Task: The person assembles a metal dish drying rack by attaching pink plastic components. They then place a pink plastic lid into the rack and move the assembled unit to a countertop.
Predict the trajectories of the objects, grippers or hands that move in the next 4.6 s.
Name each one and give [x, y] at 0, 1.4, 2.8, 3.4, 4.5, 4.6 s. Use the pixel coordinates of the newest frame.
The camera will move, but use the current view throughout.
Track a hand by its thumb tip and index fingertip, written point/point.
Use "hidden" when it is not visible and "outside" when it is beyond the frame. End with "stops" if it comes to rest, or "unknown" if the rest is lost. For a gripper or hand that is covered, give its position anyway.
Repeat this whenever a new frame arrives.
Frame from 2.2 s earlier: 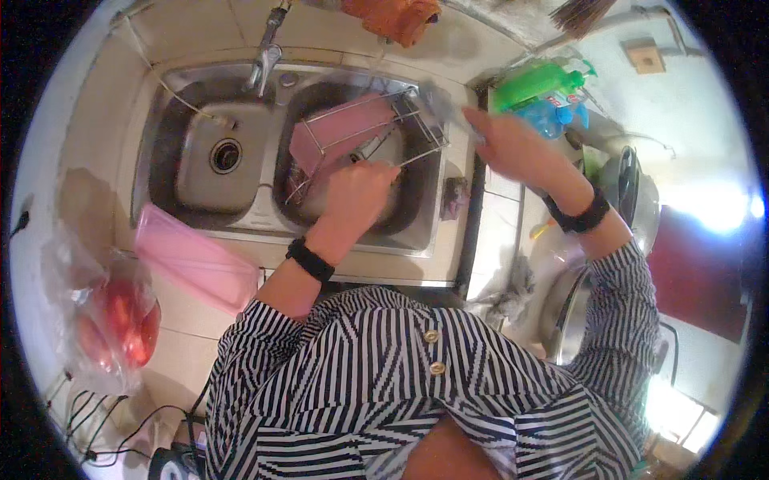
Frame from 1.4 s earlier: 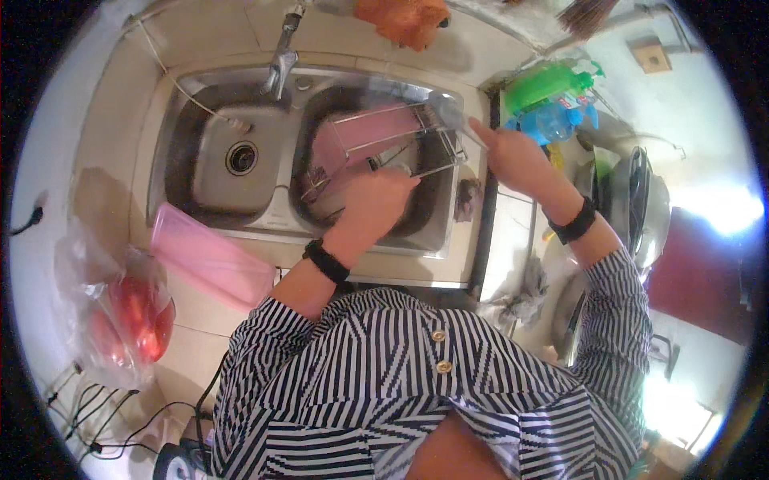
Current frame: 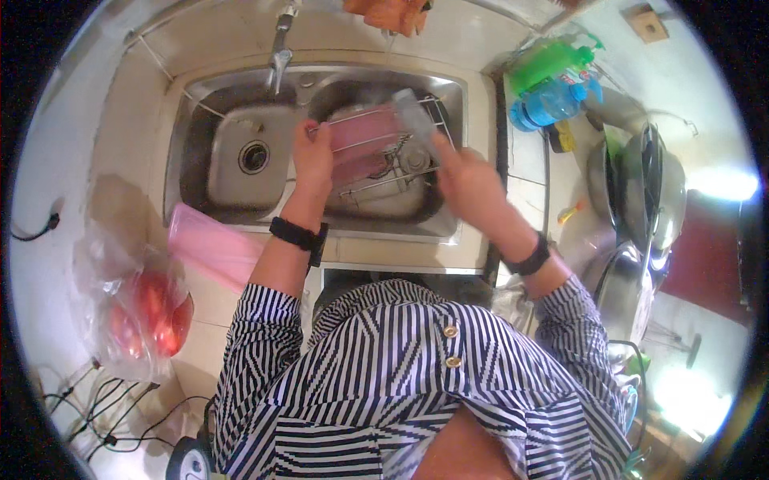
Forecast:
metal wire rack with pink holders: [377, 146] [405, 155] [383, 164] [375, 168] [355, 147] [362, 151]
grey scrub brush: [427, 132] [469, 151] [439, 129] [467, 181] [423, 168] [433, 201]
left hand: [326, 126]/[320, 123] [377, 151]/[364, 136] [350, 183]/[343, 187] [316, 172]/[305, 174] [288, 151]/[275, 155] [296, 153]/[283, 161]
right hand: [449, 177]/[440, 133] [481, 178]/[485, 147] [466, 144]/[446, 123] [470, 184]/[462, 166] [411, 173]/[397, 163] [424, 187]/[412, 187]

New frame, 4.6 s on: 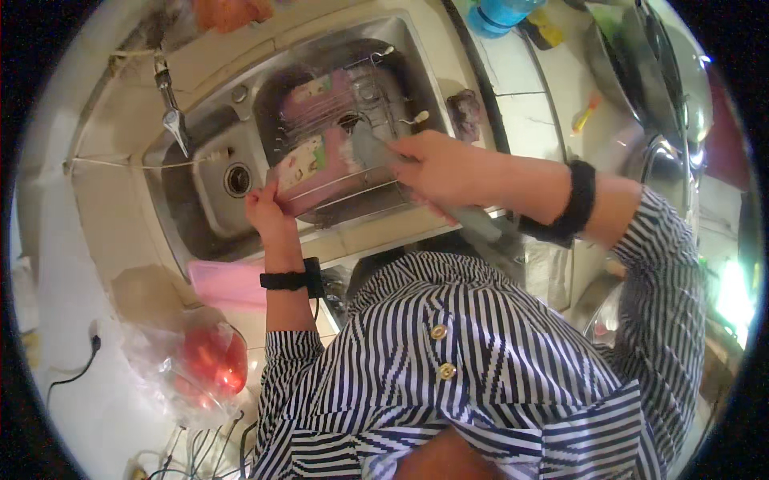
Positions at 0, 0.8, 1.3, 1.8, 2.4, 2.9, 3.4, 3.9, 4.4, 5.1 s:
metal wire rack with pink holders: [334, 144] [348, 147] [346, 144] [341, 142] [335, 143] [313, 125] [310, 117] [304, 124] [307, 130] [311, 122]
grey scrub brush: [415, 180] [416, 126] [405, 162] [438, 115] [447, 138] [439, 149] [433, 149] [424, 142] [407, 154] [428, 134]
left hand: [271, 179]/[262, 193] [287, 184]/[279, 202] [287, 187]/[279, 202] [284, 190]/[278, 192] [290, 173]/[293, 167] [286, 149]/[287, 139] [305, 135]/[307, 129] [298, 128]/[287, 116] [275, 97]/[260, 97] [300, 117]/[297, 103]
right hand: [395, 171]/[386, 173] [398, 139]/[393, 137] [391, 171]/[385, 162] [429, 123]/[425, 103] [443, 147]/[441, 118] [431, 161]/[429, 129] [429, 162]/[432, 130] [420, 155]/[424, 126] [403, 168]/[408, 136] [425, 153]/[429, 111]

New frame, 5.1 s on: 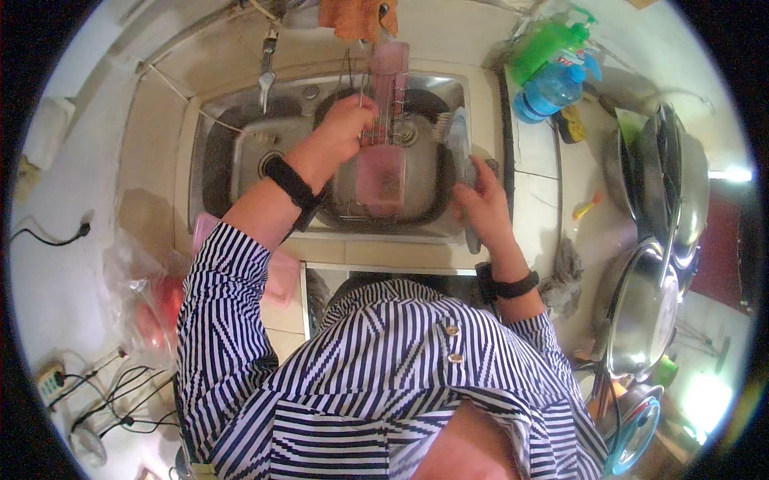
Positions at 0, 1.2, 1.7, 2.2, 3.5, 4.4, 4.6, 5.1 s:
metal wire rack with pink holders: [380, 130] [383, 153] [387, 155] [373, 154] [366, 146] [367, 140] [373, 144] [371, 148]
grey scrub brush: [465, 175] [467, 218] [423, 236] [472, 225] [520, 207] [517, 207] [517, 209] [517, 214]
left hand: [373, 122]/[376, 110] [381, 153]/[392, 155] [404, 155]/[412, 156] [374, 159]/[371, 149] [367, 149]/[365, 146] [369, 151]/[369, 148] [375, 150]/[376, 146] [368, 161]/[368, 153]
right hand: [459, 188]/[470, 159] [479, 240]/[482, 204] [443, 260]/[426, 232] [491, 258]/[478, 226] [515, 246]/[530, 217] [513, 248]/[526, 223] [510, 248]/[526, 225] [512, 251]/[526, 229]

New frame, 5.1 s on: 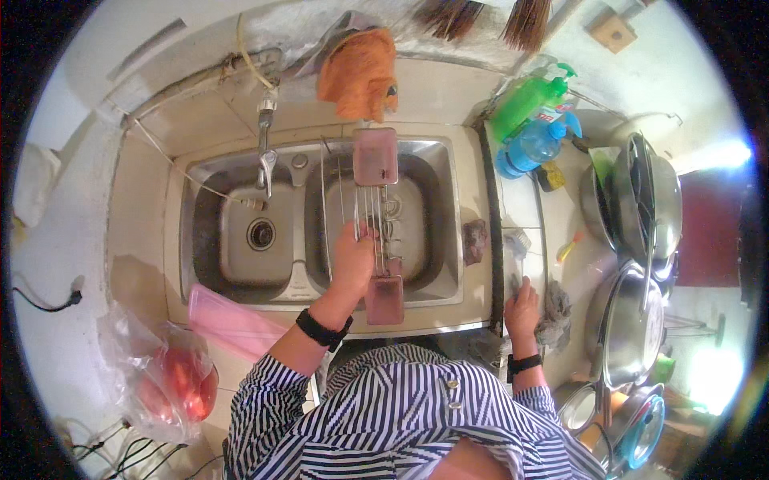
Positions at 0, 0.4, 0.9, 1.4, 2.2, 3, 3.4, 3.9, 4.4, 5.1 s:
metal wire rack with pink holders: [373, 221] [369, 217] [380, 227] [392, 233] [394, 202] [377, 189] [384, 193] [396, 199] [432, 202] [384, 231]
left hand: [370, 234]/[370, 226] [367, 227]/[366, 223] [373, 247]/[377, 238] [361, 257]/[368, 244] [306, 234]/[303, 214] [317, 232]/[331, 219] [306, 217]/[322, 204] [285, 223]/[304, 205] [355, 241]/[364, 223] [298, 236]/[302, 226]
right hand: [515, 298]/[527, 276] [520, 289]/[534, 266] [446, 216]/[449, 205] [425, 201]/[410, 204] [473, 189]/[465, 202] [401, 202]/[415, 198] [402, 197]/[424, 198] [449, 185]/[458, 181] [511, 192]/[508, 209] [442, 246]/[441, 260]

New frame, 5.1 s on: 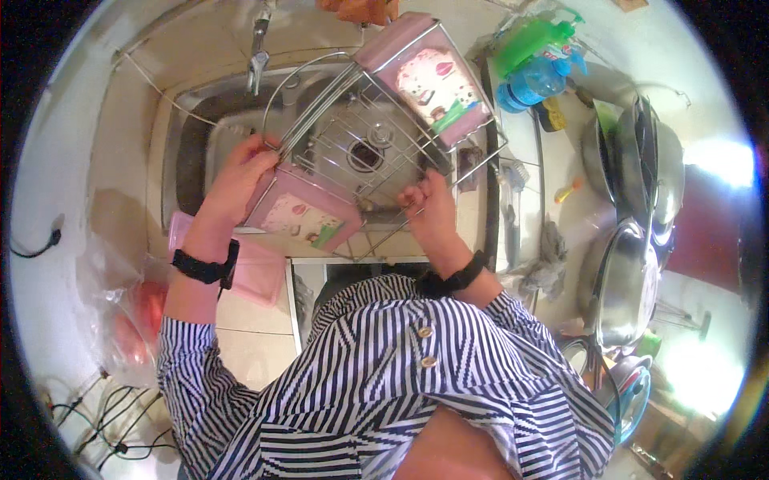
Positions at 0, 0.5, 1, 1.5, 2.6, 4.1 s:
metal wire rack with pink holders: [370, 146] [342, 139] [340, 127] [317, 138] [338, 149] [332, 150]
left hand: [275, 149]/[280, 141] [279, 144]/[274, 135] [297, 139]/[284, 130] [291, 162]/[276, 157] [313, 190]/[298, 188] [313, 171]/[292, 167]
right hand: [432, 169]/[431, 184] [392, 164]/[385, 171] [378, 153]/[373, 158] [344, 145]/[337, 150] [371, 121]/[358, 122] [360, 132]/[350, 134]

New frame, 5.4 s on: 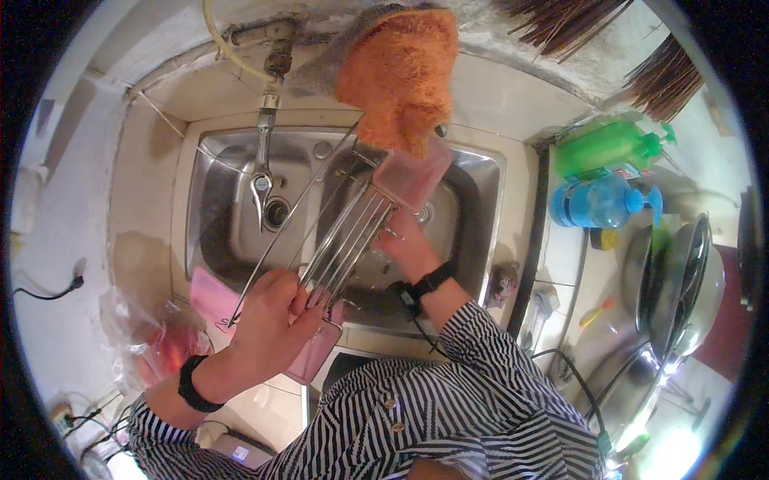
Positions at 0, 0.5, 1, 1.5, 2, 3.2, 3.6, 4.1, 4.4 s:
metal wire rack with pink holders: [348, 240] [342, 243] [345, 243] [348, 245] [349, 240] [348, 258] [377, 263] [400, 245] [422, 243]
left hand: [312, 310]/[290, 310] [308, 307]/[286, 309] [311, 305]/[286, 310] [314, 309]/[291, 310] [314, 309]/[292, 309] [266, 280]/[257, 277] [283, 254]/[287, 245] [325, 208]/[323, 208] [359, 200]/[351, 206]
right hand: [387, 192]/[374, 196] [385, 189]/[373, 192] [385, 194]/[377, 199] [388, 192]/[381, 201] [394, 190]/[384, 198] [437, 257]/[441, 234] [492, 281]/[488, 262] [550, 313]/[523, 278] [521, 314]/[516, 291]

